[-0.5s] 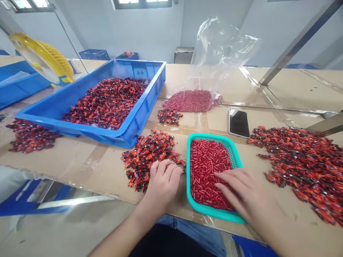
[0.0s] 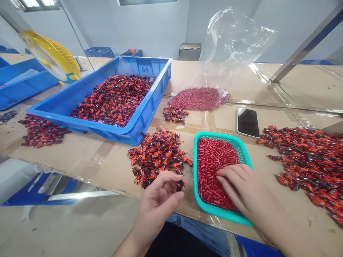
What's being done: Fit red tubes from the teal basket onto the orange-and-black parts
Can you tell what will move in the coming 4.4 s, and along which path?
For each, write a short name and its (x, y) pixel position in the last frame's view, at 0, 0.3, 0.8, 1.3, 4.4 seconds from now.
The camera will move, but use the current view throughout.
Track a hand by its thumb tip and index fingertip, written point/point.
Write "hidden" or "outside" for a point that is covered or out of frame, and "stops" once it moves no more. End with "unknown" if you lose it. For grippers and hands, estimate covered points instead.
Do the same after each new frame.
orange-and-black part: (181, 186) (189, 203) (199, 220) (211, 240) hidden
left hand: (181, 191)/(182, 181) (190, 203)/(185, 204) (192, 211)/(188, 241) unknown
right hand: (221, 177)/(218, 177) (218, 198)/(219, 200) (204, 216)/(208, 229) (213, 253)/(205, 247) unknown

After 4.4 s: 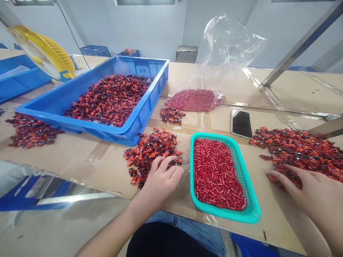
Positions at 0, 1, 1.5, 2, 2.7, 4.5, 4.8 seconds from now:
orange-and-black part: hidden (186, 204) (206, 219) hidden hidden hidden hidden
left hand: (171, 174)/(183, 176) (197, 215)/(189, 198) (193, 228)/(212, 221) (210, 236)/(221, 231) (182, 161)/(187, 166) (196, 252)/(221, 248) (182, 180)/(186, 181)

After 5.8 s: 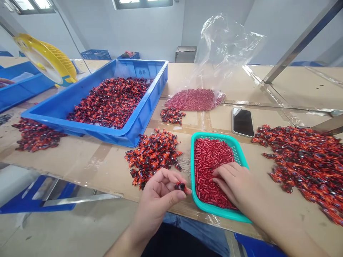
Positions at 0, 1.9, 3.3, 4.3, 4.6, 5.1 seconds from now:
orange-and-black part: hidden (175, 182) (183, 205) (248, 181) (261, 176) hidden
left hand: (186, 192)/(177, 186) (203, 248)/(223, 249) (185, 207)/(176, 203) (195, 235)/(209, 228) (174, 175)/(186, 171) (178, 177)/(184, 177)
right hand: (214, 173)/(216, 178) (201, 249)/(192, 230) (218, 178)/(220, 182) (197, 241)/(190, 229) (259, 186)/(256, 172) (237, 183)/(229, 172)

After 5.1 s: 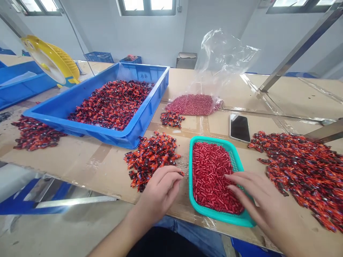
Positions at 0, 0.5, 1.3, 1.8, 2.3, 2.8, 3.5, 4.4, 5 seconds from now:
orange-and-black part: (181, 173) (173, 198) (189, 224) (206, 225) hidden hidden hidden hidden hidden
orange-and-black part: hidden hidden (149, 191) (149, 191) (151, 190) (157, 196) (176, 211) hidden hidden
left hand: (177, 179)/(183, 180) (176, 200)/(178, 194) (189, 224)/(191, 235) (193, 230)/(196, 235) (143, 195)/(152, 194) (153, 201)/(152, 203) (184, 223)/(175, 209) unknown
right hand: (234, 187)/(226, 176) (213, 180)/(212, 181) (194, 224)/(197, 219) (210, 231)/(195, 211) (264, 180)/(273, 175) (212, 179)/(211, 181) (190, 220)/(191, 222) (187, 256)/(176, 234) unknown

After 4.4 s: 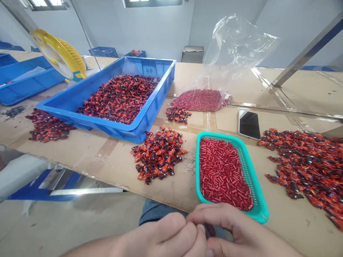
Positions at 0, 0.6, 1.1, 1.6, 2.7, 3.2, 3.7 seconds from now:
orange-and-black part: hidden hidden (163, 179) (172, 188) hidden hidden hidden

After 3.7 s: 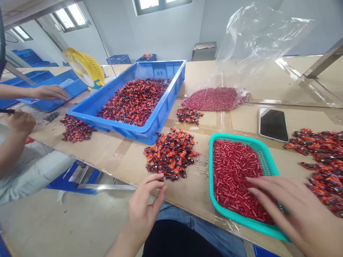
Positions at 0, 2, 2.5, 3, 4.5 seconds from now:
orange-and-black part: (162, 179) (210, 224) hidden hidden hidden
left hand: (161, 187)/(164, 185) (201, 224)/(208, 245) unknown
right hand: (260, 195)/(250, 183) (219, 226)/(222, 240) unknown

